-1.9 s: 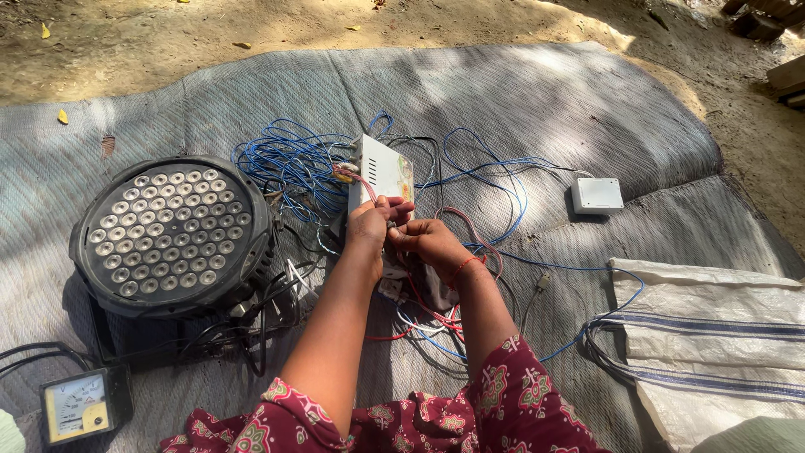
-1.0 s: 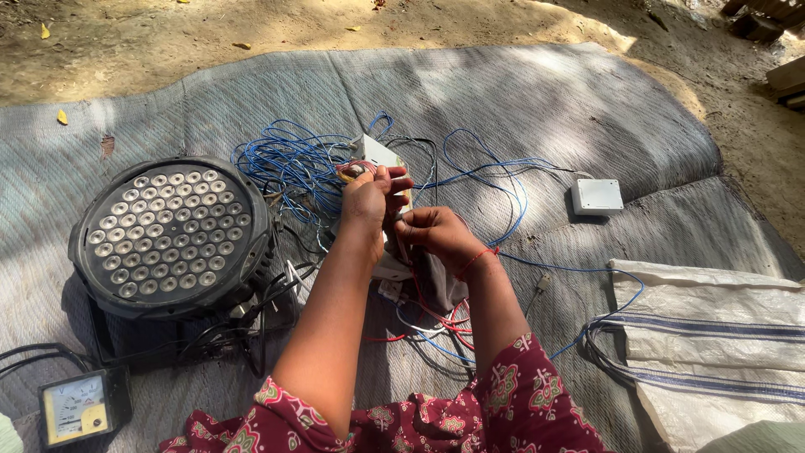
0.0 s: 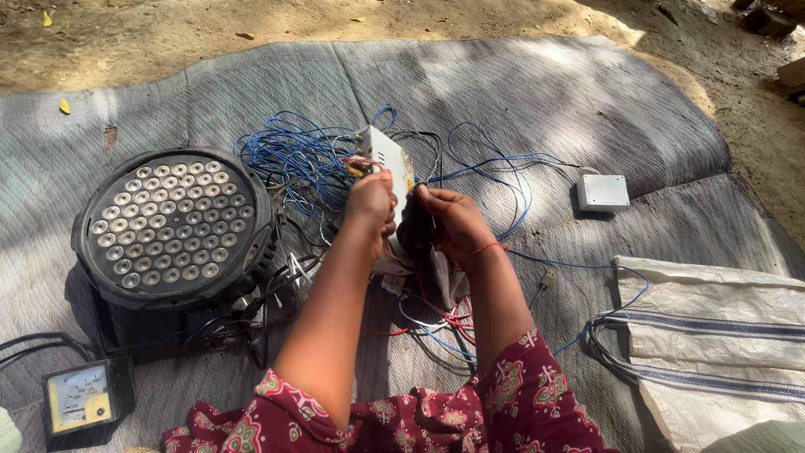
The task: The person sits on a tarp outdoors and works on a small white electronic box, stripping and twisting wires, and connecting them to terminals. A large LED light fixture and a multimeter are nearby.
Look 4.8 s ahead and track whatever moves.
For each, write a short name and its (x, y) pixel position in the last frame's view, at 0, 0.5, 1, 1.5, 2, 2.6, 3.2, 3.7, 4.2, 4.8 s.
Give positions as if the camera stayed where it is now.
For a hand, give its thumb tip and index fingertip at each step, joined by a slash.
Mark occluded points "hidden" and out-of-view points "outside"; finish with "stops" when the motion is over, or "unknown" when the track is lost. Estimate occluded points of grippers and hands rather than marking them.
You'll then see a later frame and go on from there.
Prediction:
white electronic box: (391, 179) (398, 181) (428, 191) (428, 192) (416, 189) (424, 191) (408, 190) (402, 190) (397, 188) (396, 189)
dark brown cloth: (423, 242) (438, 252) (461, 258) (463, 263) (451, 268) (454, 265) (440, 268) stops
red and white wire: (380, 169) (412, 168) (446, 186) (441, 184) (423, 185) (431, 182) (412, 187) (406, 190) (400, 191) (399, 192)
left hand: (388, 174)/(393, 185) (422, 190)/(419, 180) (451, 223)/(454, 229) (449, 233)/(455, 230) (442, 225)/(433, 237) (440, 238)/(438, 240) (419, 236)/(416, 229) (415, 234)/(413, 231) (409, 236)/(403, 233) (407, 236)/(401, 233)
right hand: (424, 190)/(413, 197) (431, 171)/(423, 180) (455, 169)/(450, 176) (445, 179)/(443, 187) (427, 187)/(425, 199) (432, 185)/(432, 194) (414, 194)/(414, 203) (410, 195)/(408, 207) (406, 199)/(404, 210) (403, 198)/(404, 212)

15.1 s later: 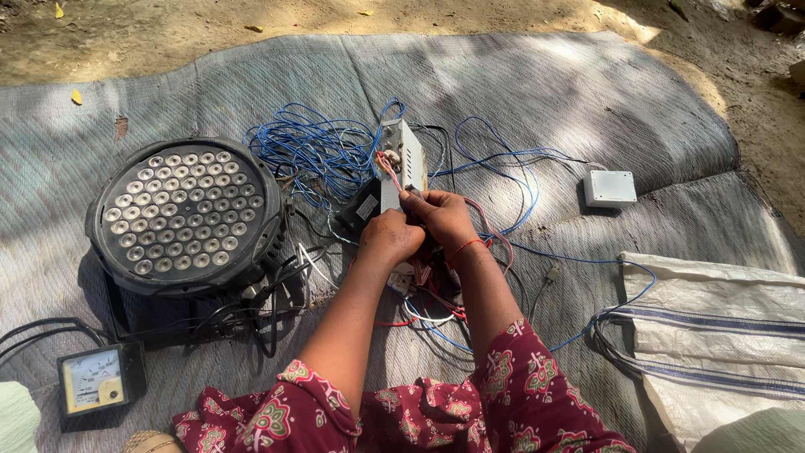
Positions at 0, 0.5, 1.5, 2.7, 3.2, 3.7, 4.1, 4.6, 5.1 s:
dark brown cloth: (435, 266) (436, 265) (432, 260) (421, 249) (416, 246) stops
left hand: (416, 233)/(407, 231) (415, 234)/(407, 231) (410, 237)/(411, 244) (397, 231)/(407, 236) (392, 215)/(397, 220) (388, 203)/(393, 215) (387, 210)/(396, 219) stops

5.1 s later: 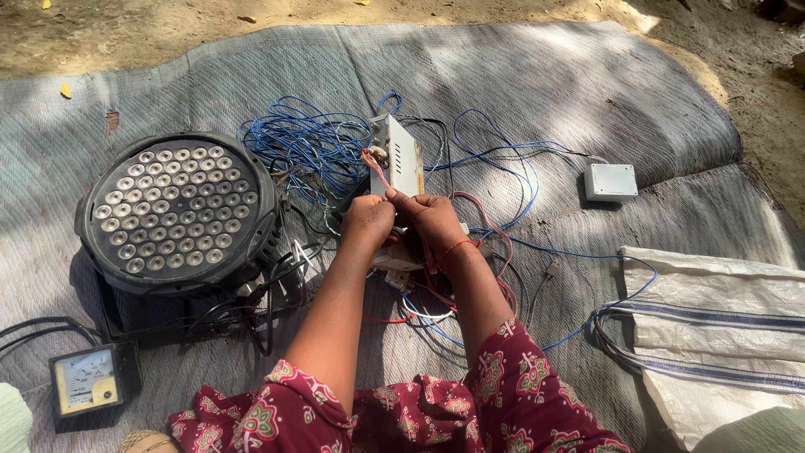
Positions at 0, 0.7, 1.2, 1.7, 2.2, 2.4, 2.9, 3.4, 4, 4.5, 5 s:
dark brown cloth: (413, 242) (410, 244) (410, 243) (410, 243) (409, 243) (409, 244) (409, 245) (410, 246) (470, 248) stops
red and white wire: (386, 186) (379, 189) (379, 190) (378, 190) (377, 190) (377, 190) (379, 191) (378, 192) (368, 201) (368, 200) (375, 202)
left hand: (385, 209)/(394, 217) (380, 207)/(387, 222) (380, 207)/(388, 221) (380, 205)/(387, 219) (379, 204)/(386, 219) (381, 202)/(387, 220) (380, 207)/(386, 223) (381, 206)/(386, 221) (374, 210)/(374, 212) (369, 212)/(374, 211) (371, 206)/(383, 200)
right hand: (392, 191)/(393, 218) (383, 196)/(389, 221) (384, 195)/(389, 221) (384, 194)/(388, 219) (385, 196)/(390, 221) (384, 195)/(389, 221) (385, 196)/(390, 221) (385, 196)/(391, 224) (375, 206)/(389, 233) (378, 207)/(381, 226) (383, 218)/(386, 228)

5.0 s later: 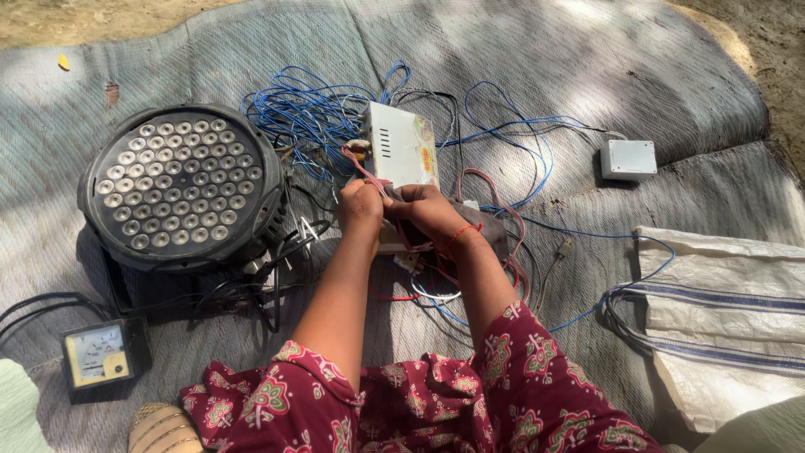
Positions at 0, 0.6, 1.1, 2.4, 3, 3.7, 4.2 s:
white electronic box: (401, 167) (411, 172) (416, 183) (403, 165) (401, 173) (405, 200) (409, 198)
dark brown cloth: (478, 232) (439, 222) (441, 196) (433, 244) (437, 227) (453, 221) (457, 206)
red and white wire: (377, 185) (399, 163) (429, 125) (404, 177) (407, 160) (401, 138) (421, 105)
left hand: (373, 190)/(385, 183) (386, 140)/(398, 146) (417, 108)/(440, 124) (415, 170)/(422, 171) (411, 148)/(423, 151) (370, 109)/(389, 95) (430, 101)/(446, 92)
right hand: (386, 202)/(388, 212) (405, 173)/(404, 188) (433, 126)/(420, 139) (406, 203)/(409, 219) (417, 178)/(415, 192) (426, 150)/(430, 172) (455, 111)/(445, 129)

